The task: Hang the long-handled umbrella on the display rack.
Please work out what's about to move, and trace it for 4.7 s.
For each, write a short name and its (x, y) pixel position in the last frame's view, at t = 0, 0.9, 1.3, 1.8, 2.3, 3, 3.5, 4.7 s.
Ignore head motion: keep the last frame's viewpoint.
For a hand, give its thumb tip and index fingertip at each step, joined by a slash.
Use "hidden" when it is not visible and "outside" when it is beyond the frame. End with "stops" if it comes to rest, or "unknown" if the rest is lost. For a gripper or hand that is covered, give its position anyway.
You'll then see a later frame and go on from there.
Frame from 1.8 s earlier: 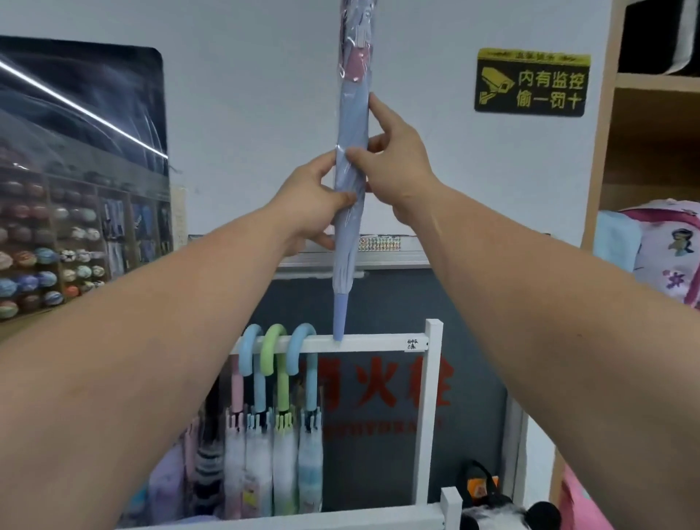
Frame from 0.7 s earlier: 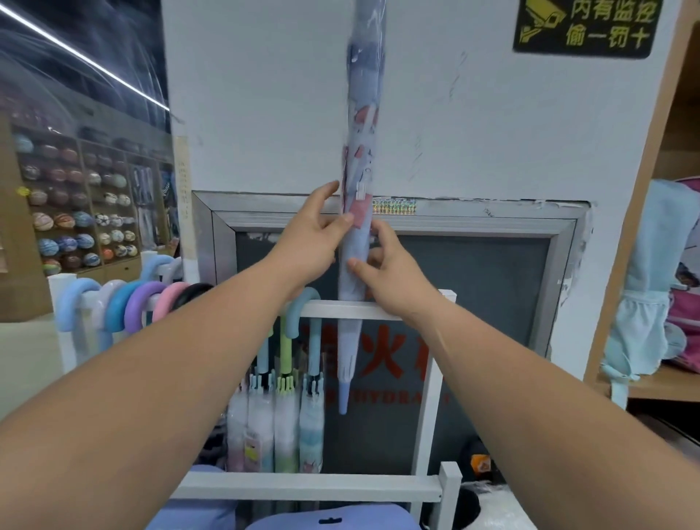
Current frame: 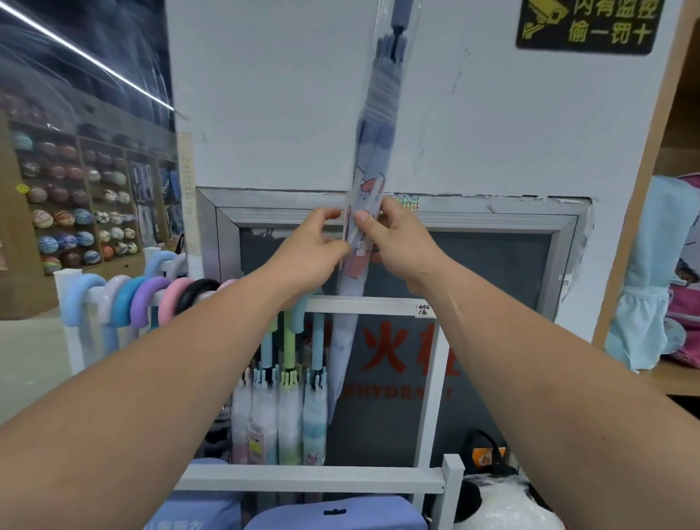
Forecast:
lavender long-handled umbrella: (363, 213) (346, 272) (348, 325) (342, 346) (350, 384) (353, 395) (342, 427) (361, 440)
left hand: (353, 241)/(347, 210) (347, 246)/(348, 231) (348, 228)/(340, 209) (355, 257)/(354, 242) (320, 228)/(334, 211) (365, 249)/(359, 219) (362, 320)/(354, 285) (368, 385)/(351, 333)
right hand: (358, 213)/(353, 208) (358, 225)/(352, 214) (346, 257)/(345, 245) (364, 229)/(356, 220) (348, 268)/(347, 272) (355, 281)/(353, 284) (350, 288)/(348, 272) (406, 357)/(403, 331)

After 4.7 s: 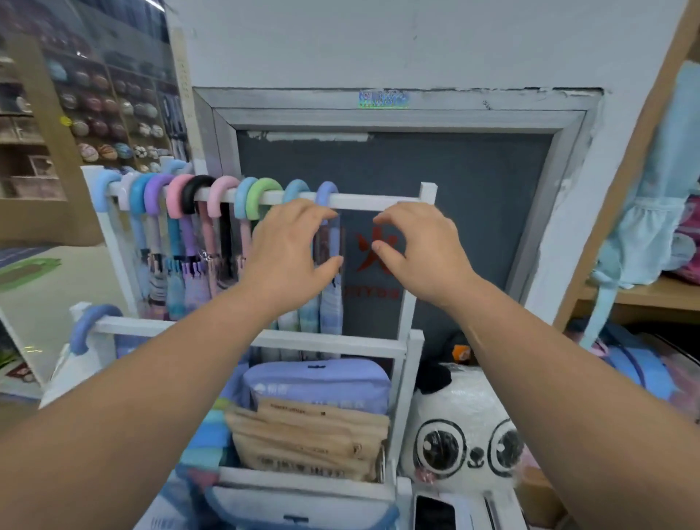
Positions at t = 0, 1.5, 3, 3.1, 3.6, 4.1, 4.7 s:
left hand: (339, 262)/(328, 220) outside outside outside outside outside outside
right hand: (376, 242)/(377, 221) outside outside outside outside outside outside

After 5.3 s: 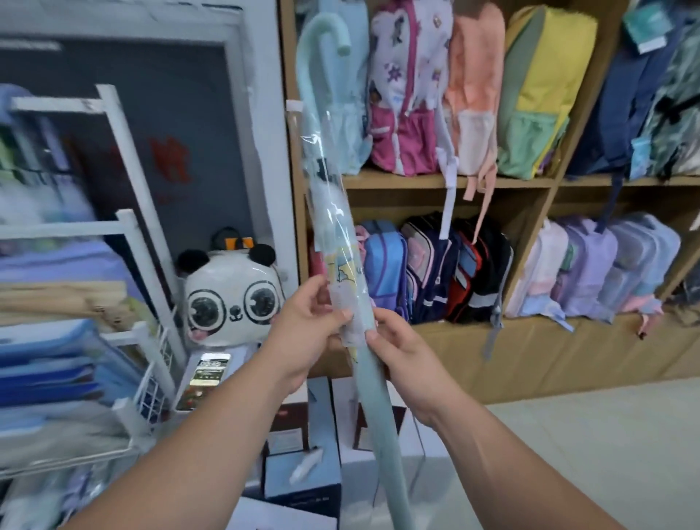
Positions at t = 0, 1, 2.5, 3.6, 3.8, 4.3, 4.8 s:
mint green long-handled umbrella: (352, 306) (46, 167) outside outside outside outside outside
left hand: (348, 312)/(349, 284) (66, 167)/(63, 123) outside outside outside (21, 23)/outside (23, 40)/(12, 1)
right hand: (368, 329)/(357, 314) (67, 224)/(63, 178) (3, 73)/outside outside outside outside (24, 44)/(30, 26)

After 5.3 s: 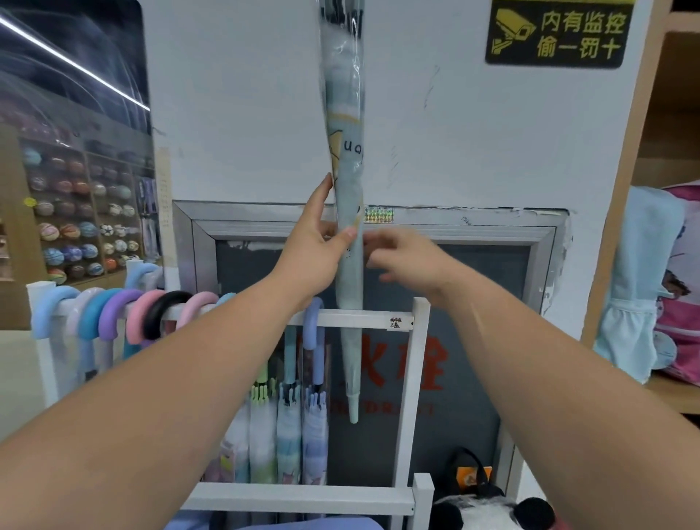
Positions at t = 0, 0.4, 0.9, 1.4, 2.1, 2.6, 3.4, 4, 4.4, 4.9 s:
mint green long-handled umbrella: (348, 180) (361, 229) (357, 270) (357, 276) (347, 328) (338, 354) (347, 413) (347, 425) (334, 438) (343, 474)
left hand: (354, 226)/(331, 173) (359, 266)/(354, 218) (355, 215)/(355, 191) (357, 215)/(360, 196) (341, 243)/(346, 223) (351, 265)/(350, 248) (352, 275)/(341, 284) (351, 292)/(341, 298) (342, 299)/(341, 297) (340, 293)/(346, 295)
right hand: (366, 259)/(350, 246) (355, 220)/(355, 212) (343, 263)/(342, 248) (357, 210)/(351, 209) (350, 261)/(344, 252) (352, 242)/(351, 233) (359, 294)/(355, 296) (338, 247)/(342, 224) (338, 274)/(342, 257) (316, 323)/(330, 301)

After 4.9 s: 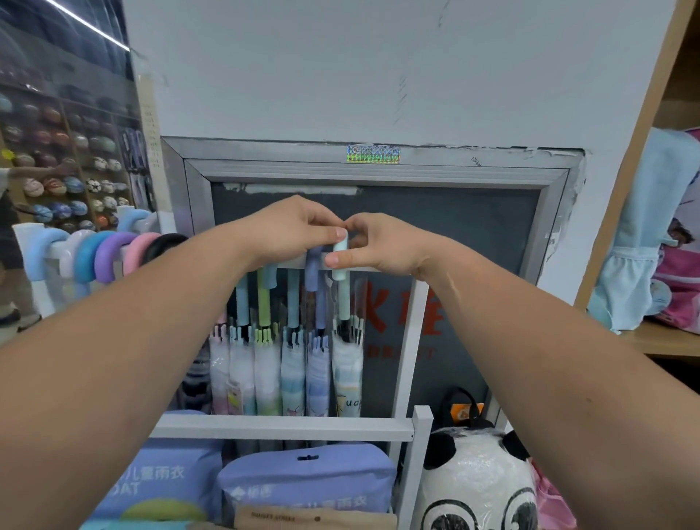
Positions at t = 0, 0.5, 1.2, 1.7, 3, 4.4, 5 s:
mint green long-handled umbrella: (348, 407) (343, 402) (345, 390) stops
left hand: (345, 234)/(351, 237) (341, 254)/(351, 243) (360, 278)/(356, 249) outside outside outside outside
right hand: (321, 264)/(334, 245) (325, 285)/(339, 255) (389, 302)/(403, 255) outside outside outside unknown

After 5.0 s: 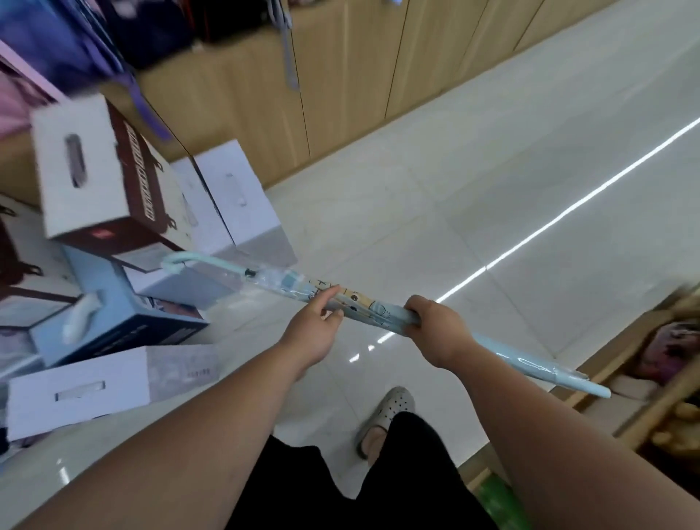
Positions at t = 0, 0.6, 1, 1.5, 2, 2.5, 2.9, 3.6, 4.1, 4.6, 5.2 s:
mint green long-handled umbrella: (366, 309) (165, 172) outside hidden hidden hidden hidden hidden hidden hidden hidden
left hand: (339, 308)/(342, 284) (48, 143)/(2, 32) unknown
right hand: (409, 324)/(410, 320) (259, 306)/(265, 315) unknown

